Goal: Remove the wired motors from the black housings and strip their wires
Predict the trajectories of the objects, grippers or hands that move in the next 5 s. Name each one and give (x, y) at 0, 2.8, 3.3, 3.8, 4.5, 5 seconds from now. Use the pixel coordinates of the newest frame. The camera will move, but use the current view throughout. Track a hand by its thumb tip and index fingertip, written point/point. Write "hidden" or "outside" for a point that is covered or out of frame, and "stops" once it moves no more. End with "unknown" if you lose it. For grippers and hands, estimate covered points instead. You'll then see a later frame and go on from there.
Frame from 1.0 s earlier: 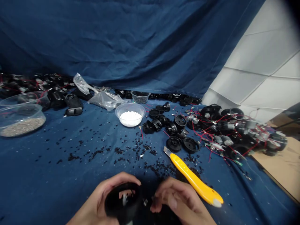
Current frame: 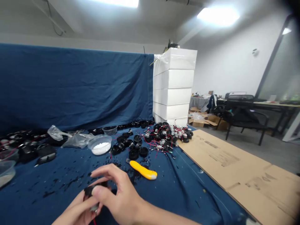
round black housing with wired motor: (95, 193) hidden hidden hidden (115, 171) (115, 172)

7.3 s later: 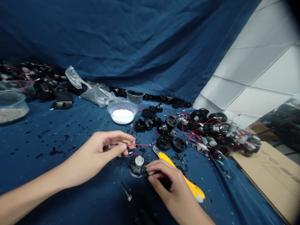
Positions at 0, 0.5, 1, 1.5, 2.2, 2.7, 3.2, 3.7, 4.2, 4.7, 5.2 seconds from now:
round black housing with wired motor: (138, 166) (138, 167) (138, 167) (138, 167) (138, 167) (138, 168) (134, 171) (130, 172) (132, 183) (143, 197) (148, 193)
left hand: (130, 144)/(136, 141) (132, 152)/(139, 145) (132, 157)/(137, 156) (114, 154)/(118, 156) unknown
right hand: (151, 177)/(146, 174) (150, 177)/(146, 175) (151, 178)/(146, 176) (151, 177)/(146, 175) (150, 177)/(145, 176) (149, 181)/(144, 178) (149, 180)/(143, 179) (148, 176)/(145, 177) (140, 197)/(140, 166) (152, 198)/(139, 180) (158, 175)/(139, 194)

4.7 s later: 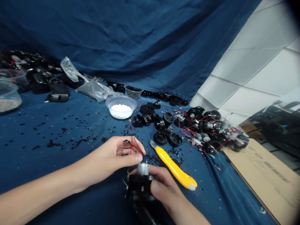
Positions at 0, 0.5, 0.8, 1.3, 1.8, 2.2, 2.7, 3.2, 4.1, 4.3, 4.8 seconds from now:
round black housing with wired motor: (142, 184) (147, 181) (148, 178) (152, 179) (149, 182) (143, 166) (128, 164) (127, 176) (127, 175) (127, 176) (127, 179)
yellow utility knife: (174, 167) (174, 167) (174, 167) (174, 167) (174, 167) (167, 159) (168, 177) (157, 182) (155, 181) (155, 182) (157, 184)
left hand: (147, 155)/(144, 155) (145, 161)/(143, 158) (145, 158)/(142, 156) (143, 157)/(141, 152) (151, 213)/(163, 162) (151, 192)/(153, 149) (148, 200)/(143, 142) (139, 194)/(144, 163) (137, 186)/(144, 161) (138, 187)/(144, 163) (140, 196)/(144, 168)
right hand: (150, 183)/(137, 170) (156, 164)/(137, 182) (156, 158)/(131, 180) (163, 155)/(133, 179) (165, 165)/(144, 166) (162, 161)/(166, 160) (162, 189)/(161, 169) (149, 195)/(157, 179) (148, 191)/(156, 172) (148, 193)/(156, 172) (148, 195)/(156, 175)

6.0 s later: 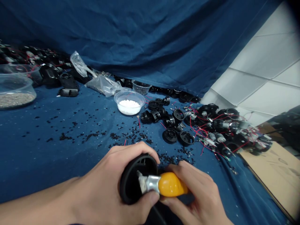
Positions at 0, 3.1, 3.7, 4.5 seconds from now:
yellow utility knife: (168, 185) (167, 174) (165, 174) (163, 173)
left hand: (150, 190)/(159, 166) (80, 120)/(82, 114) (143, 128)/(143, 124) (151, 121)/(150, 114)
right hand: (161, 197)/(167, 177) (155, 176)/(159, 178) (155, 179)/(160, 176) (155, 180)/(162, 173)

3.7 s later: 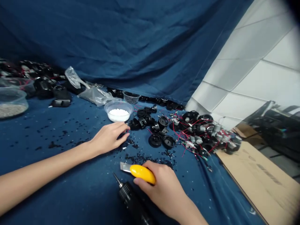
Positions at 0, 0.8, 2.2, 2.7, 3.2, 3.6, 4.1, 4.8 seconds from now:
yellow utility knife: (142, 173) (140, 172) (150, 177) stops
round black plastic housing: (134, 124) (128, 126) (128, 129) (128, 129) (129, 129) (131, 132) (132, 134) (132, 134)
small silver motor with red wires: hidden hidden hidden hidden (214, 138) (180, 137) (150, 155) (148, 151)
left hand: (125, 134)/(127, 131) (134, 127)/(133, 121) (132, 131)/(132, 125) (133, 131)/(132, 126) (133, 130)/(132, 125) (137, 133)/(137, 124) (151, 160)/(156, 150) (155, 157)/(157, 147)
right hand: (134, 179)/(139, 177) (133, 180)/(141, 174) (193, 144)/(199, 140) (197, 140)/(203, 139) (218, 137)/(212, 136) (183, 139)/(182, 138) (150, 162)/(152, 151) (168, 155)/(185, 142)

